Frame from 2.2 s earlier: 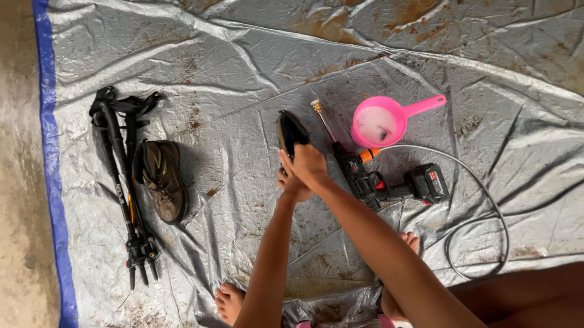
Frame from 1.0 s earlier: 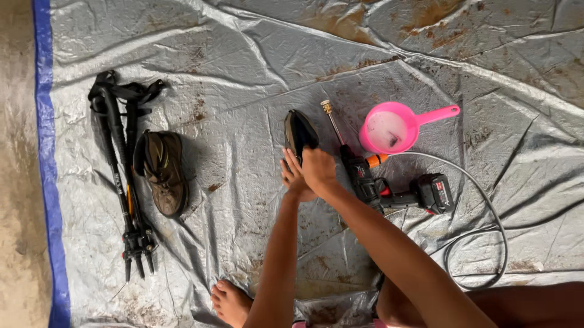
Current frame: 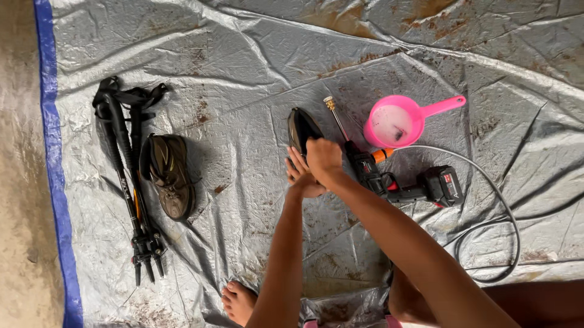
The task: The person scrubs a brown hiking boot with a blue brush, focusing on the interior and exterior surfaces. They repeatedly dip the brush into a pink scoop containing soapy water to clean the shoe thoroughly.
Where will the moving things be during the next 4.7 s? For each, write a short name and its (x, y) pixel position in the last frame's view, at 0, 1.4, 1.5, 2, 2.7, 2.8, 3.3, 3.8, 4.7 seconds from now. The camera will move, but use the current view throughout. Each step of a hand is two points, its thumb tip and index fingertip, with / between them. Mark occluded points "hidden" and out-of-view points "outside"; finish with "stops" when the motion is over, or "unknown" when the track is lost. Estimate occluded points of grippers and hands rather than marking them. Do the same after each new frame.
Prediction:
blue brush: hidden (306, 147) hidden hidden hidden hidden hidden (308, 141) (382, 130)
left hand: (325, 190)/(312, 153) (324, 178)/(296, 144) (324, 178)/(295, 144) (322, 178)/(298, 145) (323, 179)/(294, 144) (321, 179)/(295, 146) (322, 179)/(293, 143) (327, 174)/(291, 142) (295, 171)/(292, 131)
right hand: (309, 150)/(314, 152) (310, 151)/(315, 155) (307, 145)/(312, 150) (298, 153)/(309, 154) (292, 147)/(304, 157) (296, 148)/(308, 152) (301, 156)/(313, 156) (311, 154)/(313, 156) (391, 134)/(389, 135)

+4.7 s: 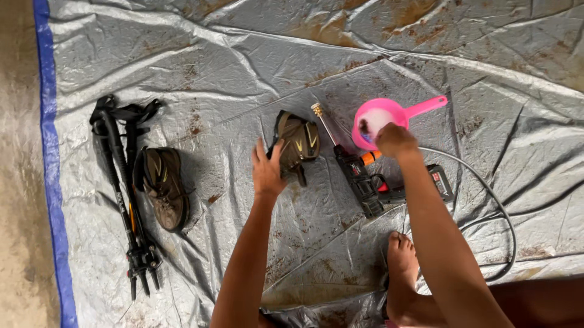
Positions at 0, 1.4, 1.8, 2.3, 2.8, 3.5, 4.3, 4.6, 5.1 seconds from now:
brown hiking boot: (295, 146) (286, 155) (280, 151) (278, 157) stops
blue brush: (370, 136) (322, 153) (313, 156) (310, 158) (311, 159) (312, 160) (310, 160) (306, 159) (311, 155)
left hand: (286, 179)/(281, 140) (284, 176)/(269, 156) (270, 168)/(260, 144) (270, 163)/(261, 151) (271, 163)/(261, 160) (272, 164)/(261, 164) stops
right hand: (378, 139)/(376, 141) (329, 153)/(328, 149) (309, 158)/(308, 154) (307, 158)/(308, 157) (304, 159)/(310, 162) (314, 161)/(312, 161) (310, 159)/(306, 158) (307, 157)/(303, 154) (313, 152)/(309, 150)

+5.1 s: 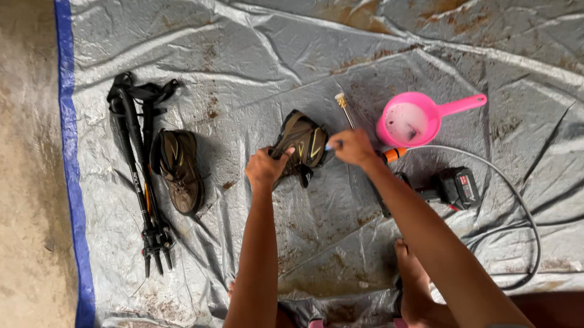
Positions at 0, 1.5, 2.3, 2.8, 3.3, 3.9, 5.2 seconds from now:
right hand: (333, 145)/(328, 142) (335, 149)/(334, 152) (343, 147)/(339, 131) (340, 143)/(331, 139) (347, 132)/(339, 131) (351, 144)/(338, 138) (349, 142)/(339, 140)

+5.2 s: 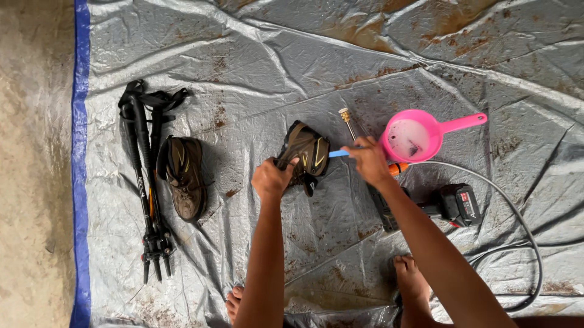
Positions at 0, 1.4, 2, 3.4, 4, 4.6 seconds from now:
blue brush: (339, 153) (333, 171) (334, 152) (329, 165) (329, 171) (327, 177)
left hand: (294, 163)/(278, 170) (299, 160)/(283, 157) stops
right hand: (352, 153)/(343, 150) (329, 170)/(329, 166) (337, 155)/(334, 151) (329, 165)/(328, 162) (327, 172)/(328, 173) (325, 178)/(325, 174)

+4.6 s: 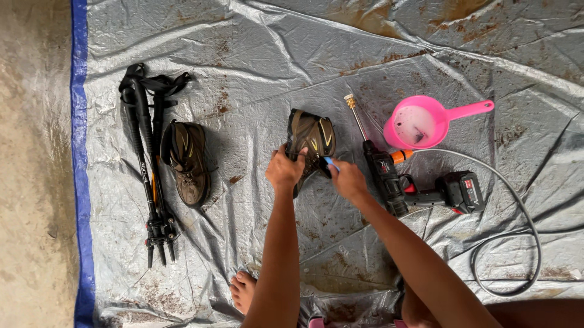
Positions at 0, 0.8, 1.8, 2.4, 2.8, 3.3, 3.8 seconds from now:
blue brush: (331, 164) (332, 160) (337, 154) (338, 150) (344, 152) (343, 158) (345, 152)
right hand: (330, 165)/(329, 161) (333, 161)/(334, 158) (336, 155)/(336, 151) (337, 152)/(337, 151) (344, 158)/(352, 164) (346, 163)/(349, 165) (345, 157)/(351, 154)

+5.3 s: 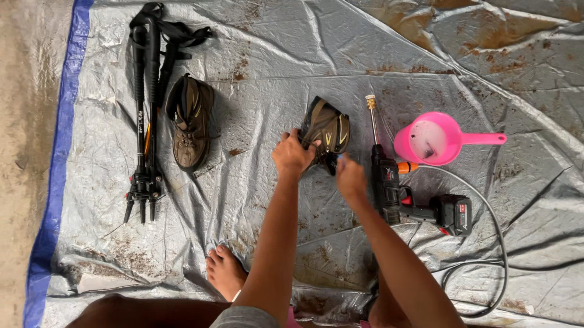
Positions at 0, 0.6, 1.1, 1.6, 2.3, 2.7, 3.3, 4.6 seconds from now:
blue brush: (341, 160) (340, 157) (346, 158) (364, 162) (428, 149) (366, 143) (347, 160) (353, 143)
right hand: (340, 159)/(340, 159) (341, 160)/(343, 160) (350, 165)/(358, 167) (379, 169)/(384, 172) (443, 157)/(439, 159) (372, 161)/(371, 161) (341, 187)/(351, 169) (349, 151)/(352, 144)

